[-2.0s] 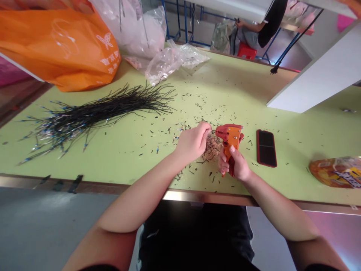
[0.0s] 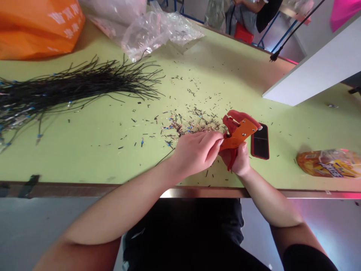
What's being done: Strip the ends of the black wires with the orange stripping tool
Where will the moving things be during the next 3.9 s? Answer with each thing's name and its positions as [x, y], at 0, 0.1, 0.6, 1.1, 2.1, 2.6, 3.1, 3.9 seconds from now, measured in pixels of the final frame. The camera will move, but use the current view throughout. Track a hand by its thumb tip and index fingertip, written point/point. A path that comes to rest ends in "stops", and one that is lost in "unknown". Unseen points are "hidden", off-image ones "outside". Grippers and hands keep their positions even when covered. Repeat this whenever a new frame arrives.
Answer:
orange wire stripping tool: [240, 133] [240, 134] [239, 134] [235, 131] [230, 135] [228, 135] [283, 128] [234, 133]
single black wire with blue tip: [168, 154] [168, 153] [169, 154] [209, 124] [209, 124] [207, 122] [169, 86] [218, 133]
left hand: [218, 140]/[221, 141] [218, 141]/[222, 142] [219, 143]/[223, 144] [210, 128]/[211, 130] [201, 124]/[206, 124] [200, 122]/[204, 122] [173, 97]/[181, 97] [212, 131]/[214, 134]
right hand: [244, 141]/[219, 139] [245, 142]/[219, 144] [242, 144]/[220, 154] [250, 132]/[222, 151] [243, 136]/[219, 157] [233, 139]/[223, 158] [283, 134]/[252, 147] [241, 140]/[211, 146]

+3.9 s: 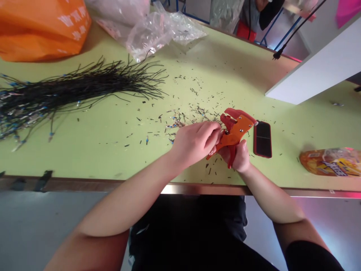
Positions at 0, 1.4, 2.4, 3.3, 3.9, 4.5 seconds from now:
single black wire with blue tip: [221, 131] [227, 135] [209, 119] [208, 119] [209, 120] [158, 140]
left hand: [215, 129]/[217, 132] [222, 137]/[223, 142] [208, 120]/[213, 119] [206, 120]/[212, 122] [206, 121]/[212, 121] [202, 122]/[208, 125]
right hand: [244, 138]/[214, 144] [233, 140]/[219, 150] [245, 132]/[218, 151] [245, 135]/[220, 151] [237, 138]/[225, 155] [230, 142]/[225, 156]

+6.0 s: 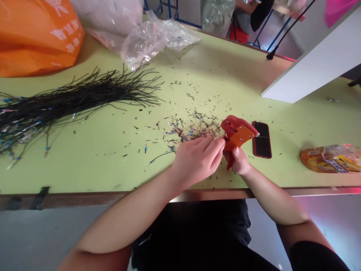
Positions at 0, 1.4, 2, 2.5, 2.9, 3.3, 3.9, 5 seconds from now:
orange wire stripping tool: [238, 136] [241, 136] [242, 135] [241, 136] [240, 137] [239, 135] [234, 138] [231, 140]
single black wire with blue tip: [168, 153] [173, 155] [174, 154] [175, 155] [176, 156] [167, 155] [164, 154] [161, 149]
left hand: [219, 145]/[223, 146] [220, 148]/[225, 152] [219, 148]/[223, 149] [220, 150]/[224, 153] [220, 150]/[225, 154] [212, 136]/[215, 139] [210, 131]/[210, 133] [203, 130]/[207, 132]
right hand: [232, 147]/[218, 143] [244, 144]/[226, 162] [243, 140]/[219, 142] unknown

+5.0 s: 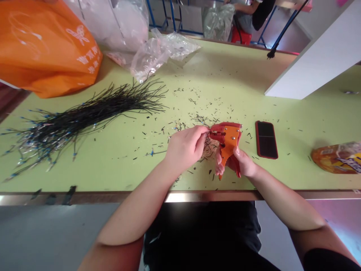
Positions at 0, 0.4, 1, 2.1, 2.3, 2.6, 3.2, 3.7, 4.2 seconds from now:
orange wire stripping tool: [230, 141] [230, 141] [229, 142] [233, 135] [233, 135] [231, 134] [233, 131] [246, 130] [236, 135]
single black wire with blue tip: [164, 152] [164, 151] [160, 143] [171, 153] [170, 153] [171, 154] [170, 155] [173, 155] [174, 155]
left hand: [202, 132]/[206, 134] [200, 133]/[203, 132] [185, 127]/[195, 126] [216, 141]/[218, 145] [216, 140]/[218, 146] [217, 140]/[218, 150] [214, 137]/[217, 143] [216, 138]/[216, 146] [218, 138]/[215, 146]
right hand: [236, 146]/[220, 163] [233, 146]/[226, 165] [241, 150]/[231, 165] [234, 145]/[215, 150] [236, 143]/[214, 149] [241, 143]/[212, 153] [217, 143]/[212, 134] [234, 136]/[228, 145] [224, 144]/[216, 144]

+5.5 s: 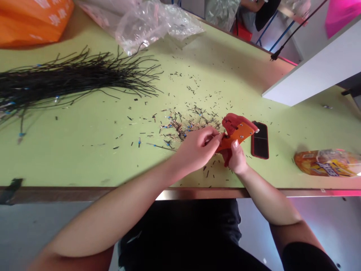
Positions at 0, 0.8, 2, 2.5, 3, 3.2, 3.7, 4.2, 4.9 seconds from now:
orange wire stripping tool: [237, 133] [234, 131] [233, 136] [231, 137] [228, 136] [238, 136] [244, 132] [237, 132] [239, 130]
single black wire with blue tip: [170, 149] [171, 150] [211, 124] [210, 124] [207, 121] [210, 122] [218, 126] [225, 135] [222, 134]
left hand: [220, 137]/[218, 146] [222, 138]/[219, 149] [204, 125]/[209, 124] [202, 126]/[207, 123] [198, 124]/[203, 127] [189, 115]/[197, 118] [211, 129]/[214, 131] [218, 138]/[219, 142] [216, 137]/[216, 140]
right hand: [232, 139]/[216, 139] [233, 135]/[218, 153] [245, 137]/[221, 156] [230, 140]/[223, 159] [232, 140]/[220, 157] [262, 139]/[235, 153] [247, 138]/[221, 144] [236, 139]/[217, 136] [238, 136]/[217, 137]

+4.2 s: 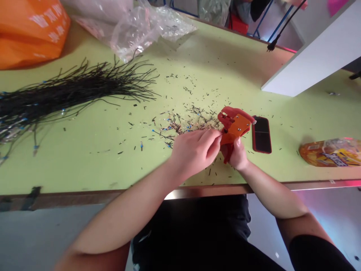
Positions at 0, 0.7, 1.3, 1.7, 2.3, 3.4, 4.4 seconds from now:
right hand: [235, 136]/[216, 134] [236, 132]/[216, 135] [235, 134]/[215, 132] [236, 133]/[217, 133] [235, 134]/[220, 147] [244, 129]/[219, 147] [253, 131]/[222, 150]

